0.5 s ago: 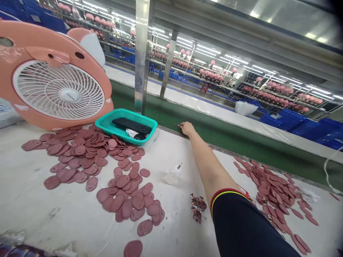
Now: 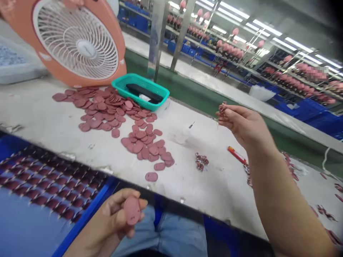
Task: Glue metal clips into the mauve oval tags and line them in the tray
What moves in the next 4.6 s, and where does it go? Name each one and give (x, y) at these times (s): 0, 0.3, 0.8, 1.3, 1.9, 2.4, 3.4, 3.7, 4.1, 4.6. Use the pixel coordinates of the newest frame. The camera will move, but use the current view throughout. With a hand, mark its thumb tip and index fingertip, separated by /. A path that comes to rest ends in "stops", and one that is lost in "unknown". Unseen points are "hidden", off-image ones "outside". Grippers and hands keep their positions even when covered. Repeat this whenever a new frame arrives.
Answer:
mauve oval tag: hidden (135, 238) (137, 243) (137, 240) (138, 236) (135, 243) (134, 245) (135, 246) (136, 251) (137, 253)
metal clip with mauve strap: (222, 109) (145, 251) hidden outside outside hidden hidden hidden hidden hidden
right hand: (220, 111)/(217, 111) (163, 224)/(161, 214) (146, 252)/(143, 242) (145, 246)/(143, 240) (146, 247)/(142, 244) (147, 256)/(139, 253) (143, 256)/(136, 256) outside/(136, 256) outside outside/(138, 256)

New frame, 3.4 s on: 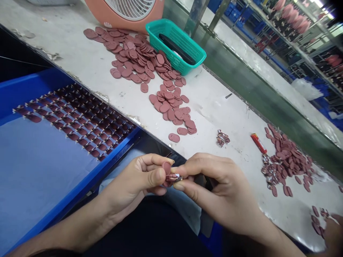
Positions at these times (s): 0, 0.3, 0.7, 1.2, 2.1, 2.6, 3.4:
mauve oval tag: (167, 173) (167, 175) (167, 179) (168, 182) (166, 177) (166, 175) (174, 137)
metal clip with mauve strap: (174, 178) (175, 177) (174, 178) (174, 180) (173, 174) (171, 173) (168, 145)
left hand: (172, 171)/(170, 167) (171, 173)/(168, 169) (171, 174)/(171, 171) (170, 176)/(170, 171) (167, 168)/(172, 166) (167, 170)/(167, 166) (167, 154)/(157, 149)
right hand: (175, 183)/(172, 179) (174, 183)/(171, 179) (175, 189)/(169, 180) (176, 188)/(171, 181) (173, 190)/(170, 163) (170, 182)/(169, 183) (175, 153)/(173, 142)

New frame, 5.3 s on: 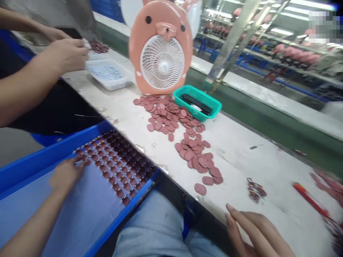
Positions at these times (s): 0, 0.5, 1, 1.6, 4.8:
translucent glue bottle: (241, 152) (238, 153) (252, 231) (250, 237) outside
mauve oval tag: (80, 163) (92, 162) stops
mauve oval tag: (200, 189) (200, 189) (201, 233) (192, 229) (196, 233)
left hand: (88, 159)/(96, 171) (193, 196)/(201, 188) (213, 231)/(206, 241) (198, 229)/(203, 221) (211, 242)/(207, 224)

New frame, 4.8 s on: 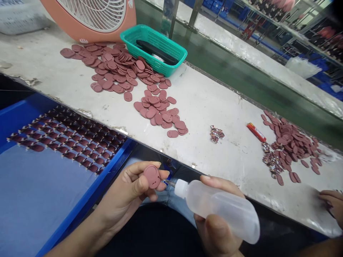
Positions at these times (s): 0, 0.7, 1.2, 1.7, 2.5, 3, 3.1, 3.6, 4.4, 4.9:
translucent glue bottle: (220, 207) (254, 153) (214, 106) stops
mauve oval tag: hidden (154, 163) (162, 167) (168, 169) hidden hidden hidden hidden hidden (116, 200)
metal clip with mauve strap: hidden hidden hidden (215, 143) (169, 180) (167, 185) (166, 185) (166, 207) (154, 203) (154, 196)
left hand: (152, 177)/(157, 166) (148, 167)/(146, 156) unknown
right hand: (209, 223)/(205, 183) (271, 158)/(228, 137) (208, 111)/(211, 104) (215, 146)/(213, 145) (163, 192)/(167, 184) (163, 193)/(166, 188) (163, 193)/(165, 190) (168, 209)/(166, 206) (157, 202)/(153, 204) (153, 208)/(152, 193)

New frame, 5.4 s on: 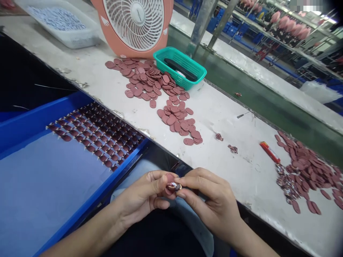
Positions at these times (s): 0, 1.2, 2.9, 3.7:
translucent glue bottle: (230, 121) (230, 121) (230, 121) (220, 197)
mauve oval tag: (170, 183) (144, 150) (75, 142) (75, 142)
mauve oval tag: (189, 141) (189, 141) (189, 141) (186, 203)
metal clip with mauve strap: (174, 186) (143, 156) hidden hidden
left hand: (173, 178)/(173, 184) (142, 153)/(139, 158) (137, 137)/(136, 125) (194, 193)/(187, 194)
right hand: (180, 190)/(174, 184) (164, 179)/(161, 176) (222, 133)/(247, 124) (194, 204)/(204, 192)

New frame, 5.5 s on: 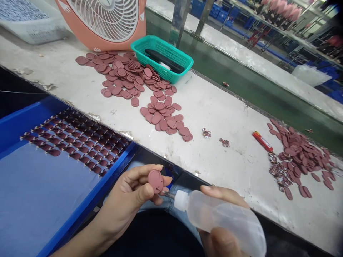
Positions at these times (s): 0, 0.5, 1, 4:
translucent glue bottle: (222, 218) (227, 219) (229, 218) (185, 147)
metal clip with mauve strap: (226, 84) (226, 84) (226, 84) (228, 103)
right hand: (211, 237)/(205, 190) (214, 237)/(210, 192) (226, 232)/(211, 191) (217, 111)/(219, 105)

